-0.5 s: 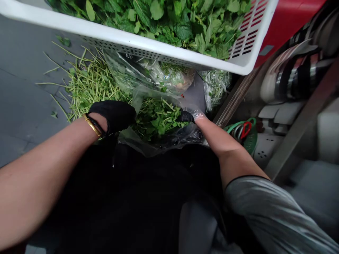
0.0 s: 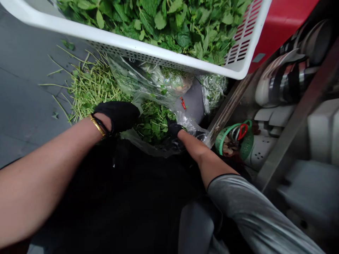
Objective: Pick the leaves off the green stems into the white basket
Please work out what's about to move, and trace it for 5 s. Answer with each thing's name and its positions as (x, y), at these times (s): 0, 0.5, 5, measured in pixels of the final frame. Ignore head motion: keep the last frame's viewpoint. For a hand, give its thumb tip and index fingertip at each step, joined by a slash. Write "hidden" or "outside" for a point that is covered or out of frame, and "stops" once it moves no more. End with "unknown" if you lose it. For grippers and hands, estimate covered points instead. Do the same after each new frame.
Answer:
left hand: (138, 121)/(134, 122) (147, 112)/(145, 109) unknown

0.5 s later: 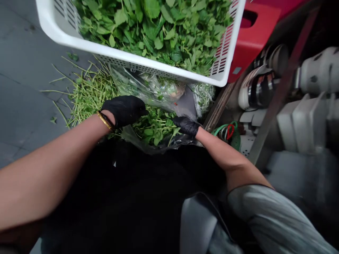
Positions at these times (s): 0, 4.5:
bunch of leafy green stems: (156, 127) outside
right hand: (176, 127)/(167, 120) (32, 81)/(49, 89)

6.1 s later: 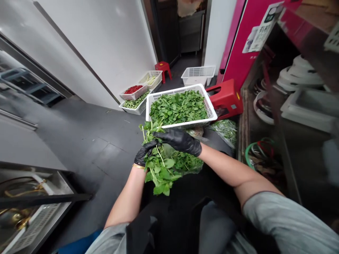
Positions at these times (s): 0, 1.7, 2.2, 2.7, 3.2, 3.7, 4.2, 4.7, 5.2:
bunch of leafy green stems: (158, 159) (138, 152) (135, 160) (117, 159) (156, 160) (139, 160) (142, 163) (150, 161) (155, 166)
left hand: (157, 139)/(156, 138) (131, 138)/(133, 142) (127, 143)/(134, 139) (111, 150)/(116, 145) (153, 149)/(152, 148) (138, 149)/(139, 149) (137, 151)/(137, 151) (147, 148)/(148, 149) unknown
right hand: (165, 138)/(157, 139) (167, 124)/(165, 119) (155, 165)/(152, 163) (170, 173)/(174, 173) (154, 157)/(155, 156) (155, 173)/(161, 172) (151, 169)/(159, 169) (159, 124)/(159, 118) (157, 150)/(159, 150)

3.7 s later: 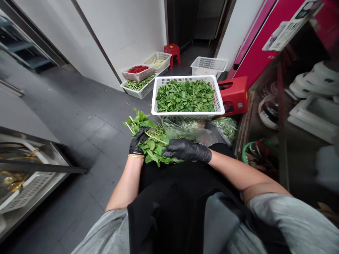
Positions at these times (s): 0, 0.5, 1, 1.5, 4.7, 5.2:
bunch of leafy green stems: (147, 140) (149, 143) (157, 143) (161, 149) (150, 132) (151, 133)
left hand: (145, 130)/(147, 130) (144, 131)/(145, 130) (155, 129)/(155, 131) unknown
right hand: (166, 152)/(169, 154) (159, 149)/(165, 151) (171, 106)/(171, 101) (165, 133)/(165, 133) (145, 119)/(148, 123) (155, 108)/(154, 111)

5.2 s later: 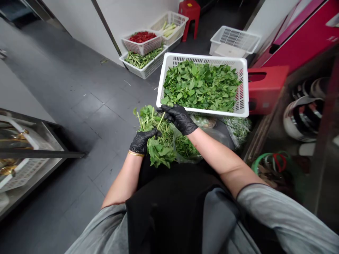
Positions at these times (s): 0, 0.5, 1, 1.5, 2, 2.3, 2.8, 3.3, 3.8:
bunch of leafy green stems: (155, 138) (151, 135) (153, 139) (146, 138) (149, 136) (153, 137) (145, 136) (148, 136) (149, 140)
left hand: (156, 129)/(155, 129) (155, 128)/(152, 124) (158, 133)/(155, 128) (147, 128)/(147, 126) (159, 131)/(155, 126) (158, 133)/(156, 129) (147, 122)/(148, 123) unknown
right hand: (163, 107)/(162, 109) (185, 104)/(189, 103) (185, 88)/(183, 91) (171, 109)/(169, 115) (155, 135)/(164, 138) (155, 145)/(167, 145) (172, 113)/(169, 119) (153, 119)/(157, 124) (176, 105)/(171, 108)

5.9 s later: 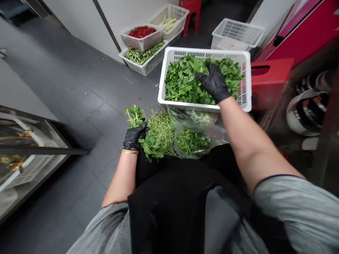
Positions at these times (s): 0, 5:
bunch of leafy green stems: (144, 134) (166, 141)
right hand: (197, 75)/(202, 71) (164, 136)/(165, 135)

